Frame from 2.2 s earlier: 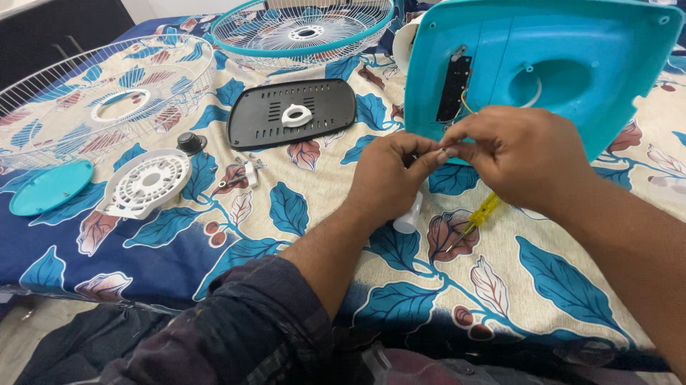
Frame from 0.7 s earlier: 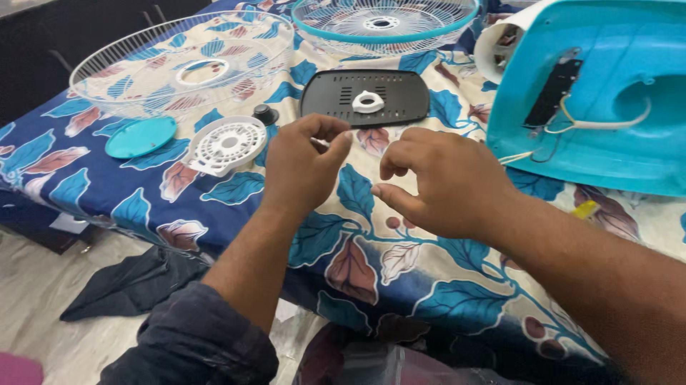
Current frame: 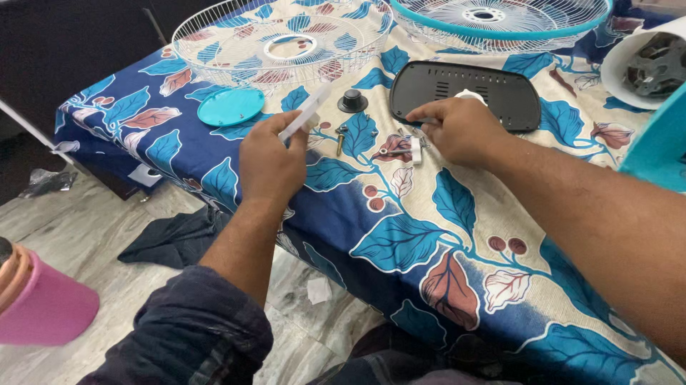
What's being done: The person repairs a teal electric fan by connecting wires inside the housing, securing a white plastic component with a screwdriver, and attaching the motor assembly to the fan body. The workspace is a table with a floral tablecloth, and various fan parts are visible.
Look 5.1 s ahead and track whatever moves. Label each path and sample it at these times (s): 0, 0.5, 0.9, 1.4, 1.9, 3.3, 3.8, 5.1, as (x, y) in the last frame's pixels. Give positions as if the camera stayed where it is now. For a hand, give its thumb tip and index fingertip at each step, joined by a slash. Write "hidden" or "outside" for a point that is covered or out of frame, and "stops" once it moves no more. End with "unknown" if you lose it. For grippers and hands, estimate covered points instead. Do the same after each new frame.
white perforated motor cover: (304, 113) (296, 114) (315, 124) (354, 127) (376, 142) stops
white cylindrical capacitor: (666, 262) (666, 262) (666, 262) (666, 262) hidden outside outside outside
teal fan body: (662, 144) (662, 144) (662, 144) (662, 144) (662, 144) (662, 144) (662, 144) outside
left hand: (306, 124)/(300, 117) (296, 124)/(286, 112) (322, 153)/(304, 125) (351, 121)/(342, 118) (658, 246)/(598, 207) outside outside outside
right hand: (422, 132)/(411, 117) (421, 139)/(424, 133) (433, 134)/(440, 134) (659, 198)/(659, 193) outside outside outside outside

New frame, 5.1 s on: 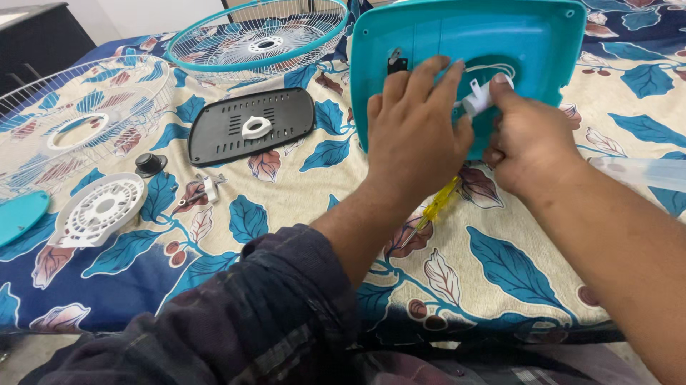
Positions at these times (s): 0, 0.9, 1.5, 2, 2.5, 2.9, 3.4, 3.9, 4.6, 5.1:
white cylindrical capacitor: (480, 97) (469, 87) (464, 82) (460, 85) (466, 87) (466, 85) (466, 84) (456, 83) stops
left hand: (464, 122)/(455, 68) (457, 118)/(453, 76) (453, 105)/(450, 68) stops
right hand: (500, 77)/(498, 101) (488, 79)/(475, 92) (488, 74)/(470, 87) (480, 78)/(469, 100) (481, 129)/(471, 122) (484, 126)/(472, 140) (477, 112)/(475, 109) (465, 69)/(467, 65) (460, 71)/(462, 67) (458, 69)/(461, 64)

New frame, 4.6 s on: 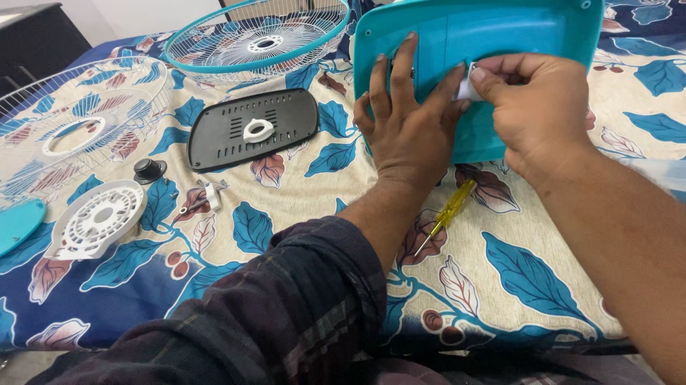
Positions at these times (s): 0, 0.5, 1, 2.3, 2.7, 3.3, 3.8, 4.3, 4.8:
yellow screwdriver: (448, 213) (448, 213) (448, 213) (448, 213) (448, 213) (448, 213) (445, 221) (451, 180) (443, 174)
teal fan body: (476, 70) (476, 68) (477, 69) (475, 69) (474, 70) (475, 71) (476, 75) (469, 86) (469, 86)
left hand: (466, 106)/(461, 75) (462, 105)/(457, 77) (462, 106)/(457, 75) (465, 107)/(459, 74) (466, 105)/(459, 74) (467, 104)/(458, 77) (468, 107)/(456, 75) (459, 82)/(447, 58) (435, 127)/(425, 125)
right hand: (472, 73)/(475, 69) (471, 71)/(474, 66) (469, 71)/(480, 59) (473, 67)/(480, 68) (475, 67)/(487, 70) (458, 138)/(476, 134) (420, 249)/(433, 219) (454, 209)/(461, 188) (457, 201)/(457, 174)

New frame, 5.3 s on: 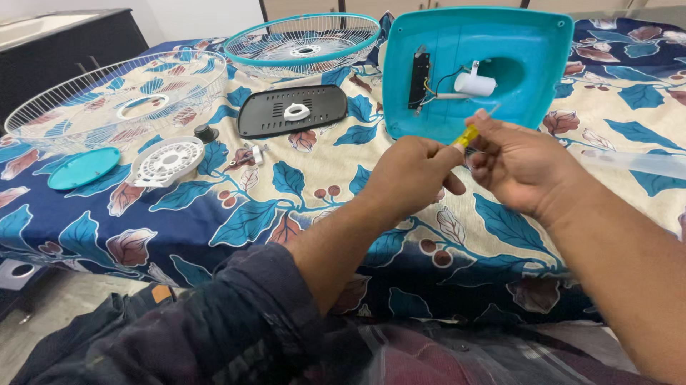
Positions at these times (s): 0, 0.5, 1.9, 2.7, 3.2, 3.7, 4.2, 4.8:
yellow screwdriver: (469, 134) (462, 108) (473, 108) (476, 109) (479, 107) (480, 108) (492, 108) (498, 112)
left hand: (461, 150)/(463, 172) (470, 129)/(478, 152) (492, 127)/(486, 146) (496, 126)/(492, 143) (500, 126)/(495, 142) (500, 124)/(499, 140) (403, 86)/(377, 95) (397, 135)/(388, 106)
right hand: (481, 117)/(473, 128) (468, 101)/(454, 112) (483, 100)/(463, 105) (485, 99)/(466, 105) (485, 96)/(468, 103) (489, 95)/(471, 107) (497, 91)/(481, 103) (488, 88)/(486, 100)

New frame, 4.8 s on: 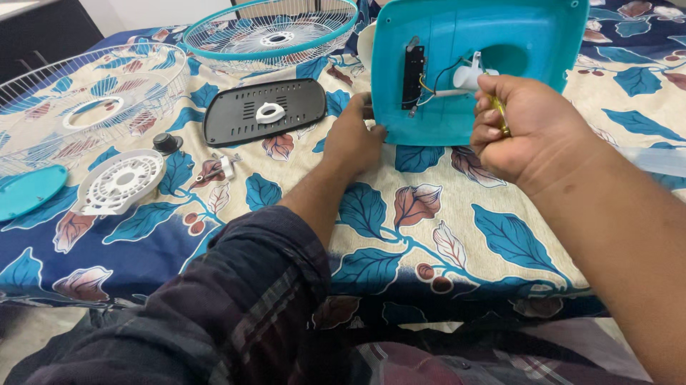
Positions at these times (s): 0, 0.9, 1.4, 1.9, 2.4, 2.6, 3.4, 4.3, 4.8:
yellow screwdriver: (495, 103) (489, 91) (510, 91) (491, 110) (491, 111) (493, 112) (493, 103) (501, 84) (506, 96)
right hand: (484, 76)/(481, 90) (504, 79)/(483, 97) (504, 55)/(491, 77) (492, 79)/(470, 99) (491, 81)/(469, 101) (491, 85)/(471, 104) (501, 84)/(490, 98) (491, 94)/(506, 86) (489, 103)/(510, 85)

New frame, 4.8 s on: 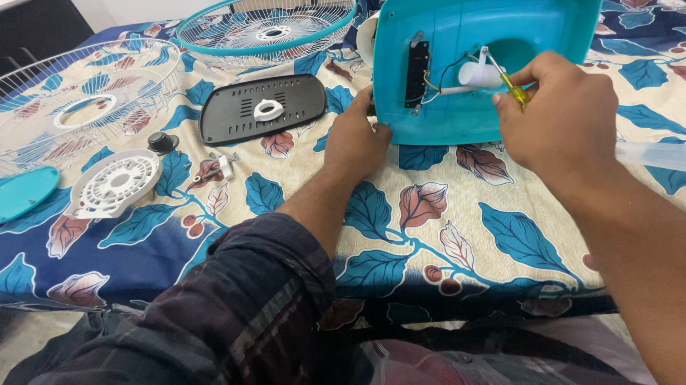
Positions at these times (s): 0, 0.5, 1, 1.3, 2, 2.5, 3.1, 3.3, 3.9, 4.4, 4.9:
yellow screwdriver: (514, 91) (506, 84) (515, 96) (521, 104) (533, 104) (499, 67) (519, 105) (509, 109) (375, 155) (277, 122) (165, 130)
teal fan body: (483, 63) (480, 66) (484, 67) (486, 66) (482, 66) (482, 65) (484, 63) (483, 64) (439, 81) stops
left hand: (384, 127)/(376, 84) (382, 128)/(380, 81) (385, 129)/(380, 80) (386, 128)/(380, 80) (387, 128)/(380, 76) (389, 126)/(381, 75) (391, 129)/(384, 78) (391, 128)/(387, 78) (331, 84)/(324, 75) (270, 134)/(282, 135) (172, 138)/(156, 123)
right hand: (497, 98)/(519, 80) (489, 87)/(509, 81) (514, 56)/(509, 66) (504, 75)/(504, 87) (503, 57)/(494, 65) (501, 75)/(509, 86) (500, 52)/(497, 62) (500, 55)/(489, 72) (367, 130)/(368, 131) (274, 115)/(278, 117) (246, 161)/(258, 145)

